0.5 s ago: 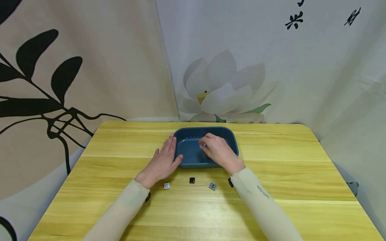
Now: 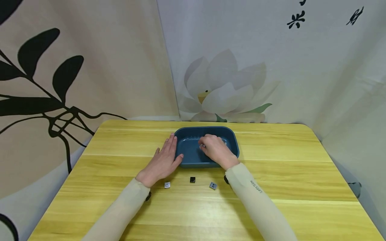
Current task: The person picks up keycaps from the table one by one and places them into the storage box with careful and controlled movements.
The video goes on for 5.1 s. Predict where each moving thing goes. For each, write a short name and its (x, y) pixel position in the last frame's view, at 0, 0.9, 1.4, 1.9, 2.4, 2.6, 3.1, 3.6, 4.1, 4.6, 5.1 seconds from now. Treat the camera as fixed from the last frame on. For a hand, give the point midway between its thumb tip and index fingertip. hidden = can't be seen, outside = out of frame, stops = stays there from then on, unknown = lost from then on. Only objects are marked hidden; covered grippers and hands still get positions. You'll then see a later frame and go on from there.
right hand: (196, 146) (215, 141) (226, 148) (228, 150) unknown

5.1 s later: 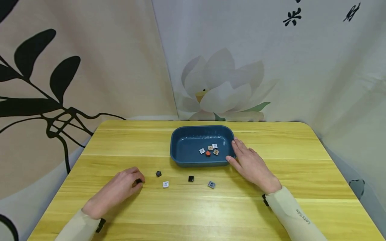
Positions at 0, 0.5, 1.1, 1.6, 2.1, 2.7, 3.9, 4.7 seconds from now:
black keycap: (138, 181) (152, 169) (175, 155) (188, 148) (193, 144) (196, 144) (195, 146) (195, 146)
left hand: (140, 183) (152, 170) (175, 157) (187, 150) (192, 145) (195, 145) (177, 132) (161, 147)

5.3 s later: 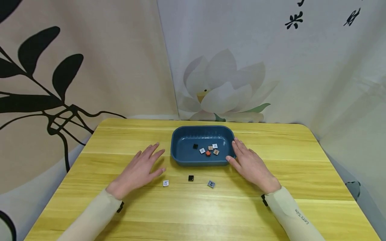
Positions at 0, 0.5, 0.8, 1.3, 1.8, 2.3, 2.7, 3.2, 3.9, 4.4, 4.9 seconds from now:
dark gray keycap: (159, 173) (159, 173) (159, 174) (158, 173) (158, 169) (163, 161) (171, 155) (181, 150) (189, 146) (193, 148) (194, 149)
left hand: (161, 159) (160, 171) (159, 175) (157, 176) (156, 171) (162, 163) (170, 157) (179, 152) (188, 148) (193, 149) (193, 150)

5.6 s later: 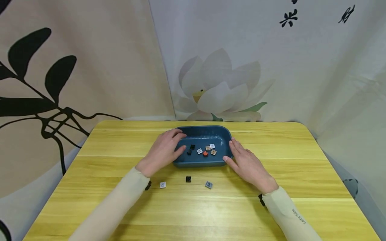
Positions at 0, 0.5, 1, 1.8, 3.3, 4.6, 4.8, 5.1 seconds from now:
white keycap: (163, 185) (163, 185) (163, 185) (163, 185) (162, 183) (175, 153) (179, 151) (181, 147)
left hand: (182, 142) (169, 144) (160, 154) (165, 174) (162, 184) (175, 155) (178, 152) (180, 149)

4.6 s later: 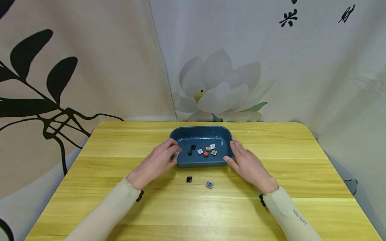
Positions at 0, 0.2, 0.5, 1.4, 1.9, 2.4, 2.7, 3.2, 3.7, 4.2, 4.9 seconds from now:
white keycap: (176, 153) (179, 151) (182, 147) hidden hidden hidden (188, 146) stops
left hand: (175, 155) (178, 152) (181, 149) (185, 146) (186, 146) (187, 146) (188, 144) (188, 148) (191, 158) (195, 171) (198, 188)

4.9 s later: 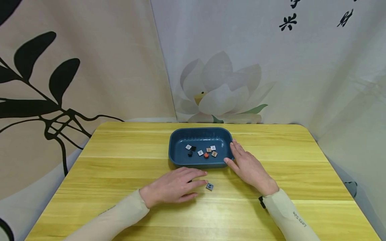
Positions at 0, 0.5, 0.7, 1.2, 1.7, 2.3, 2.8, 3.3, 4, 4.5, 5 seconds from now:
black keycap: hidden hidden hidden (189, 180) (188, 180) (186, 180) (189, 175) (191, 167) (195, 148) (198, 142) (201, 140)
left hand: (199, 189) (196, 191) (194, 191) (190, 187) (187, 187) (183, 185) (186, 181) (189, 173) (193, 150) (198, 144) (201, 142)

